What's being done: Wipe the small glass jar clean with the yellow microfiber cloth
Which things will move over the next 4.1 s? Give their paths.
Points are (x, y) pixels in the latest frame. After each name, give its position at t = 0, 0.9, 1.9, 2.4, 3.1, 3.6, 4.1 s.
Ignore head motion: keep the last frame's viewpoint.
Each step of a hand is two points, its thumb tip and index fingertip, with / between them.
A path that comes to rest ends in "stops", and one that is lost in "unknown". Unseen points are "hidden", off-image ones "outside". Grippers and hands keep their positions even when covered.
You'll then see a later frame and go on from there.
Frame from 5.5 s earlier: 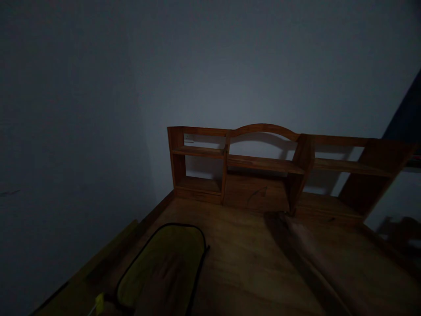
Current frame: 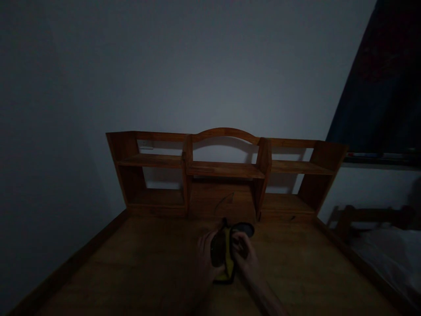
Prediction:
small glass jar: (219, 248) (225, 258) (227, 261) (221, 254) (224, 264) (225, 264) (221, 253)
yellow microfiber cloth with black trim: hidden (228, 280) (225, 268) (219, 269) (221, 278) stops
left hand: (220, 259)/(217, 234) (227, 267)/(221, 239) (232, 277)/(224, 243) (227, 265)/(217, 235) (229, 273)/(229, 247) (226, 266)/(230, 247) (226, 267)/(217, 237)

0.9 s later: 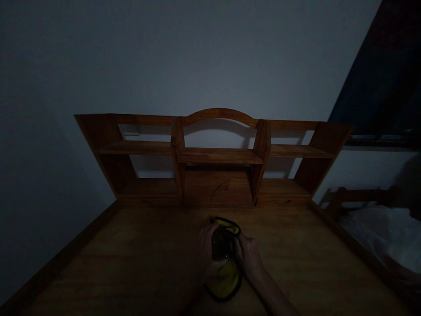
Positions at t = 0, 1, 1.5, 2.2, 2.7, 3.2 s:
yellow microfiber cloth with black trim: (224, 263) (221, 253) (216, 255) (217, 262) stops
left hand: (223, 251)/(217, 226) (228, 261)/(220, 230) (223, 250)/(213, 223) (225, 257)/(225, 233) (223, 251)/(226, 234) (223, 251)/(213, 224)
right hand: (234, 236)/(228, 235) (242, 240)/(235, 240) (231, 242)/(225, 232) (226, 239)/(222, 230) (229, 238)/(224, 242) (234, 235)/(232, 247)

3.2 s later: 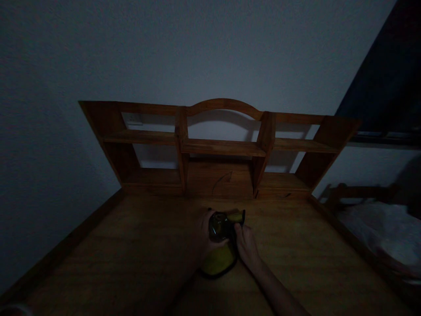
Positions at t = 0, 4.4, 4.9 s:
small glass jar: (218, 226) (222, 240) (223, 237)
left hand: (224, 238)/(215, 213) (224, 253)/(229, 224) (225, 254)/(228, 223)

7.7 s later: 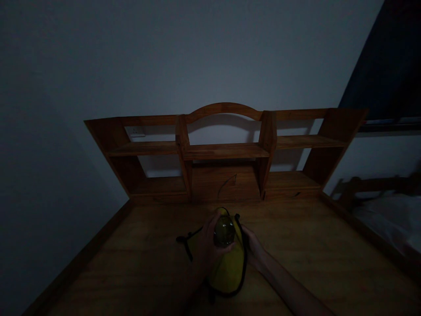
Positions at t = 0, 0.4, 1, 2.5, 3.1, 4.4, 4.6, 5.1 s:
left hand: (229, 241)/(218, 215) (230, 244)/(221, 215) (231, 244)/(220, 215) (234, 247)/(225, 218) (234, 245)/(222, 217) (234, 247)/(228, 230) (234, 246)/(227, 227) (230, 242)/(225, 221)
right hand: (235, 225)/(227, 227) (233, 223)/(224, 226) (232, 223)/(224, 228) (235, 226)/(233, 227) (238, 220)/(241, 219) (241, 224)/(237, 224) (243, 220)/(242, 216) (234, 225)/(229, 220)

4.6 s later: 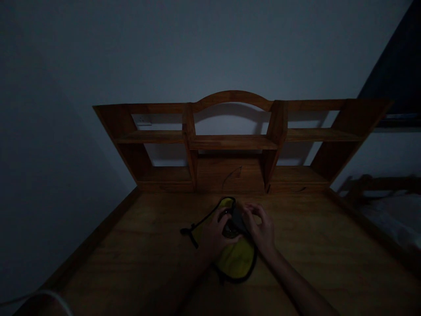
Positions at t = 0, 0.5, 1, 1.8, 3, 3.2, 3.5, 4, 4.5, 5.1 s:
left hand: (238, 235)/(231, 217) (234, 230)/(230, 211) (234, 230)/(231, 211) (234, 229)/(233, 211) (233, 230)/(233, 211) (234, 229)/(233, 211) (233, 230)/(233, 211) (235, 230)/(233, 211) (233, 228)/(227, 206) (231, 226)/(229, 210)
right hand: (248, 210)/(247, 206) (238, 215)/(233, 210) (238, 221)/(235, 208) (236, 223)/(236, 206) (237, 220)/(240, 207) (236, 220)/(237, 215) (240, 218)/(237, 218) (245, 214)/(245, 215) (238, 219)/(239, 221) (233, 221)/(235, 225)

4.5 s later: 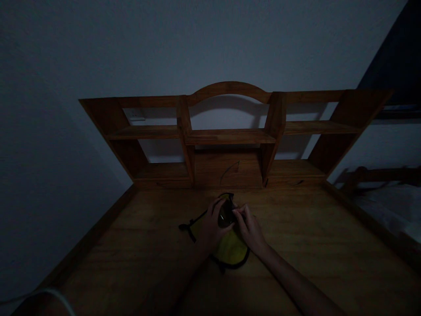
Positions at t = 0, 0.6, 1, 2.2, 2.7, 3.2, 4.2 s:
left hand: (231, 222)/(225, 201) (229, 221)/(227, 204) (230, 221)/(226, 207) (230, 222)/(226, 210) (235, 231)/(235, 216) (230, 221)/(219, 200) (229, 220)/(219, 198)
right hand: (236, 213)/(237, 215) (231, 215)/(233, 219) (235, 211)/(236, 215) (236, 210)/(236, 199) (235, 213)/(231, 212) (238, 208)/(233, 204) (236, 210)/(233, 207)

